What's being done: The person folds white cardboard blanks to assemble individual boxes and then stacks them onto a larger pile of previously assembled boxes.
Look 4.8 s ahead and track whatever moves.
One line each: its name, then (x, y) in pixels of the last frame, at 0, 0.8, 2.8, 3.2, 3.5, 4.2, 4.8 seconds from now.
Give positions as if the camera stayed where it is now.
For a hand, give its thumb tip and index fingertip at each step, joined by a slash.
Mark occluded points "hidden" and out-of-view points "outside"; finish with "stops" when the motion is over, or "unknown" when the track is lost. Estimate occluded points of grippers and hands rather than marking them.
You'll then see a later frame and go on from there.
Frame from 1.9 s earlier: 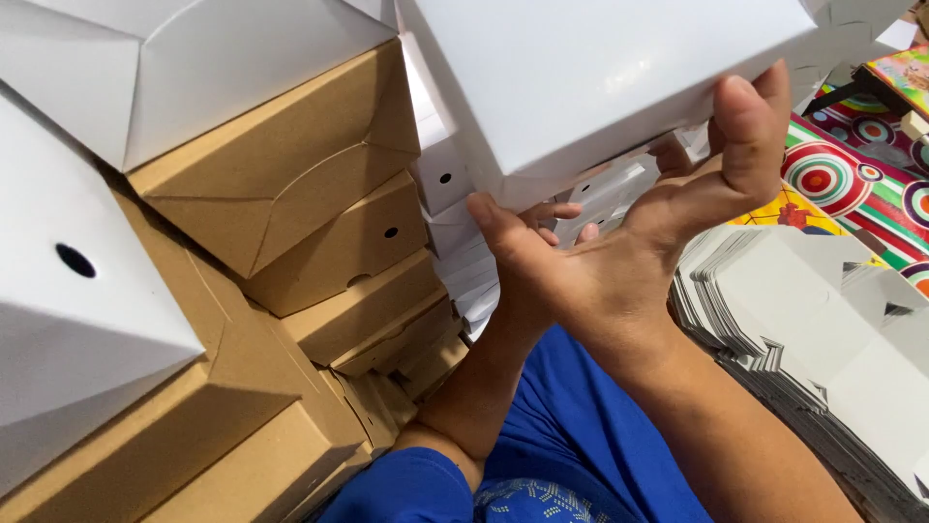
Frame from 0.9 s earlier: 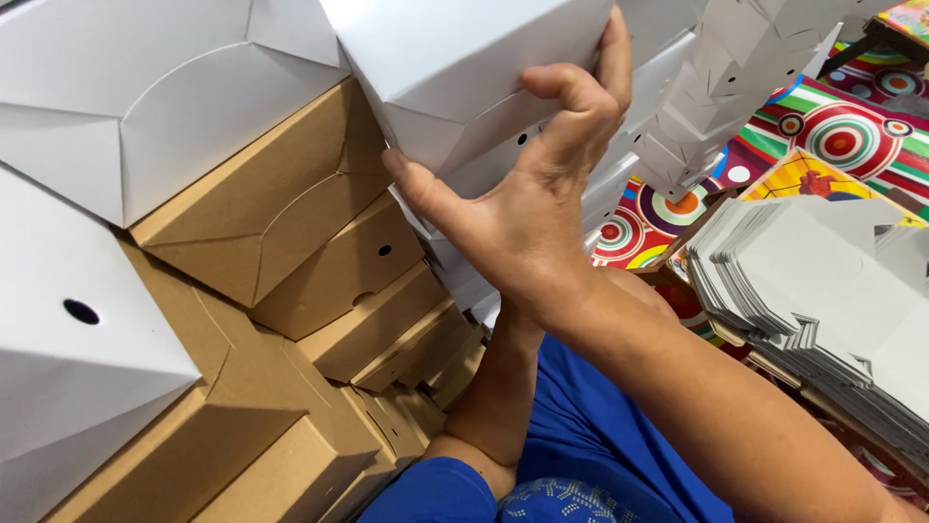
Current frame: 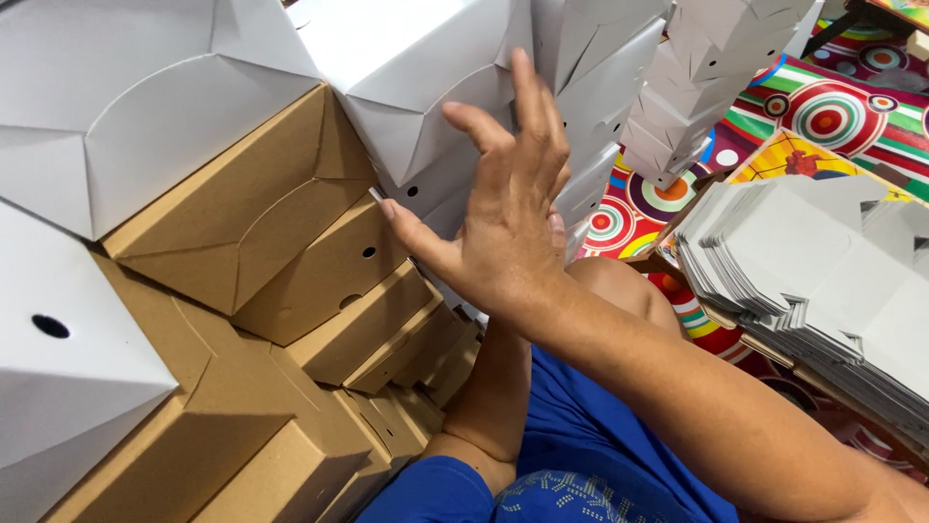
white cardboard box blank: (824, 269) (824, 269) (824, 269) (824, 269) outside outside outside
left hand: (552, 229)/(526, 201) (520, 250)/(401, 225) (629, 318)/(606, 270) (725, 341)/(736, 313) (768, 400)/(792, 372) (802, 361)/(804, 359) (888, 356)/(835, 355)
right hand: (387, 204)/(452, 109) (445, 96)/(377, 128) unknown

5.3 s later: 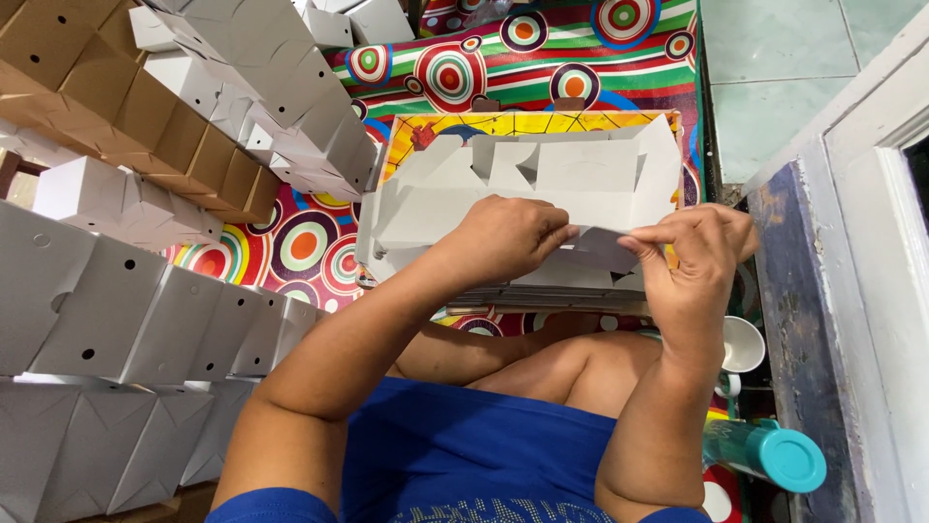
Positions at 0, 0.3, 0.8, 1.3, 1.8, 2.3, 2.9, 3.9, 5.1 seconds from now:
white cardboard box blank: (552, 186) (557, 188) (552, 196) (560, 160) (571, 176) (584, 172) (591, 188) (561, 185) (527, 278)
left hand: (571, 227)/(551, 244) (573, 237)/(559, 249) (452, 244)/(440, 200) (479, 213)/(484, 184) (536, 227)/(529, 183) (555, 226)/(559, 187) (569, 251)/(574, 210) (473, 251)/(511, 238) (498, 315)/(503, 257)
right hand: (619, 231)/(635, 236) (595, 250)/(611, 246) (620, 249)/(646, 221) (665, 235)/(687, 236) (636, 233)/(655, 230) (624, 238)/(636, 236) (617, 246)/(629, 245) (675, 251)/(688, 168) (590, 282)/(588, 228)

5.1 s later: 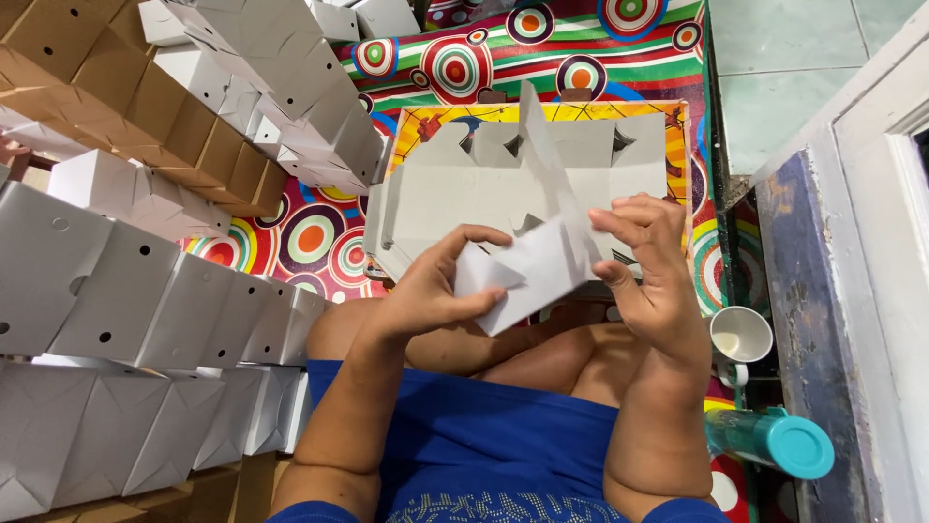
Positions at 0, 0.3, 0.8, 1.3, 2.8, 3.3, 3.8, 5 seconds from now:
white cardboard box blank: (534, 261) (552, 286) (562, 298) (549, 292) (548, 277) (552, 279) (555, 272) (561, 244)
left hand: (504, 302)/(509, 245) (531, 303)/(532, 297) (540, 294)/(539, 305) (538, 282)/(532, 293) (526, 286)/(512, 240) (529, 277)/(546, 228) (531, 273)/(525, 261) (459, 218)/(435, 183)
right hand: (597, 269)/(595, 215) (586, 292)/(589, 238) (571, 281)/(580, 258) (561, 365)/(562, 267) (547, 328)/(561, 248) (551, 326)/(562, 248) (554, 322)/(571, 247) (561, 304)/(592, 235)

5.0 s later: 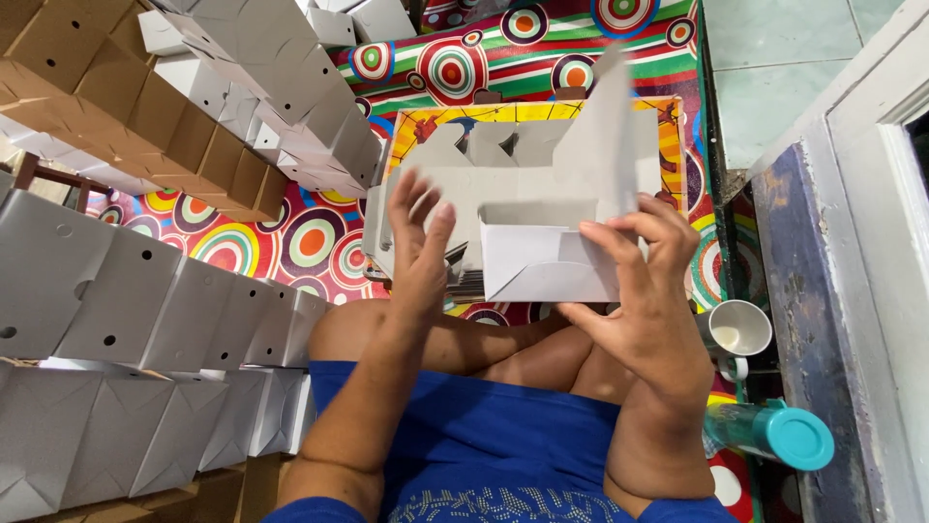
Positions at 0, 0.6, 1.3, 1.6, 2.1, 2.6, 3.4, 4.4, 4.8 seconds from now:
white cardboard box blank: (555, 240) (476, 193) (516, 215) (507, 218) (509, 217) (490, 224) (514, 272) (522, 285) (506, 272)
left hand: (454, 216)/(431, 183) (390, 245)/(478, 199) (451, 242)/(526, 234) (448, 244)/(528, 234) (453, 240)/(521, 235) (449, 232)/(518, 236) (519, 350)/(468, 257) (525, 359)/(473, 274) (512, 368)/(450, 236)
right hand: (557, 300)/(584, 230) (616, 277)/(644, 251) (557, 249)/(570, 235) (547, 262)/(558, 242) (554, 276)/(588, 258) (532, 283)/(542, 237) (573, 246)/(537, 247) (567, 261)/(564, 227) (554, 321)/(558, 220)

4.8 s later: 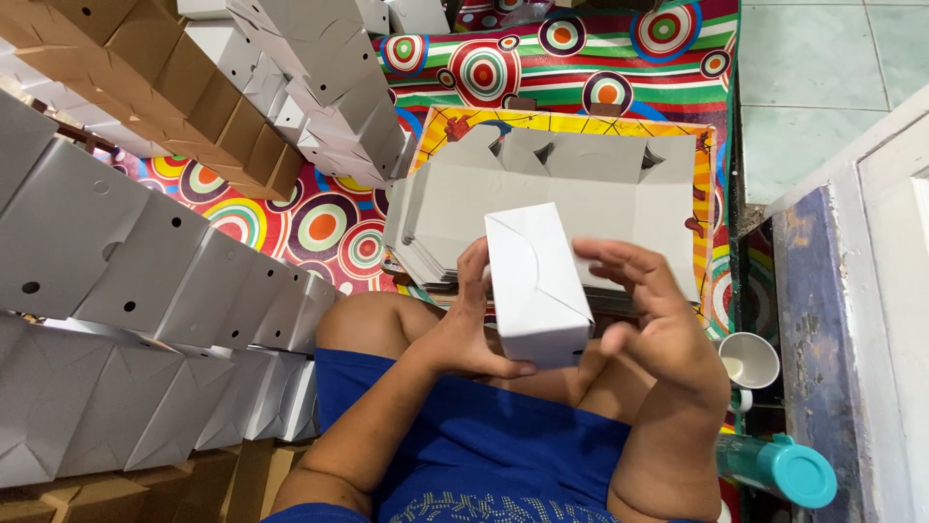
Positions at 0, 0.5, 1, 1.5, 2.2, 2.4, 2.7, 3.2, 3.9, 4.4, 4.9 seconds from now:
white cardboard box blank: (537, 283) (517, 261) (513, 250) (513, 248) (513, 249) (530, 240) (539, 186) (513, 185) outside outside outside
left hand: (531, 380)/(486, 240) (500, 298)/(450, 238) (519, 319)/(443, 221) (505, 319)/(451, 226) (485, 299)/(415, 217) (482, 286)/(426, 218) (521, 276)/(533, 266) (498, 237)/(524, 245) outside unknown
right hand: (590, 339)/(601, 238) (522, 302)/(567, 224) (512, 299)/(565, 222) (508, 294)/(568, 218) (566, 285)/(594, 206) (582, 258)/(595, 204) (569, 227)/(592, 192) (552, 237)/(558, 181) (552, 217)/(579, 172) (521, 234)/(547, 185) (498, 252)/(509, 202)

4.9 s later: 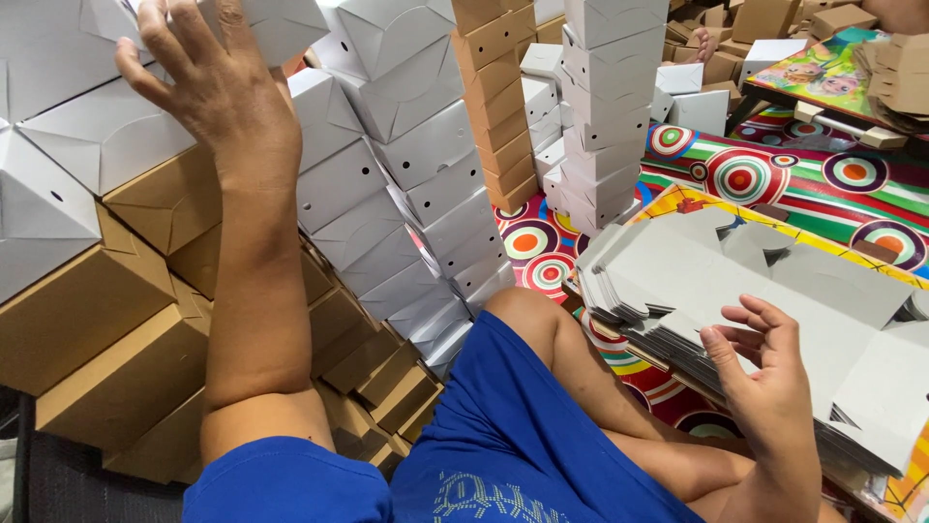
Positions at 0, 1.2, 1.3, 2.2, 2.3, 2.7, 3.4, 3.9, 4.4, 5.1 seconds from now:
white cardboard box blank: (247, 29) (265, 37) (272, 40) hidden hidden hidden hidden hidden hidden hidden
white cardboard box blank: (762, 291) (762, 291) (762, 291) (762, 291) (762, 291) (762, 291) (806, 308) (840, 302) (865, 309) (900, 300)
left hand: (267, 71)/outside (258, 86)/(223, 0) (254, 94)/outside unknown
right hand: (710, 335)/(743, 301) (682, 340)/(697, 312) (680, 340)/(695, 312) (900, 396)/outside outside (928, 432)/outside outside outside outside outside

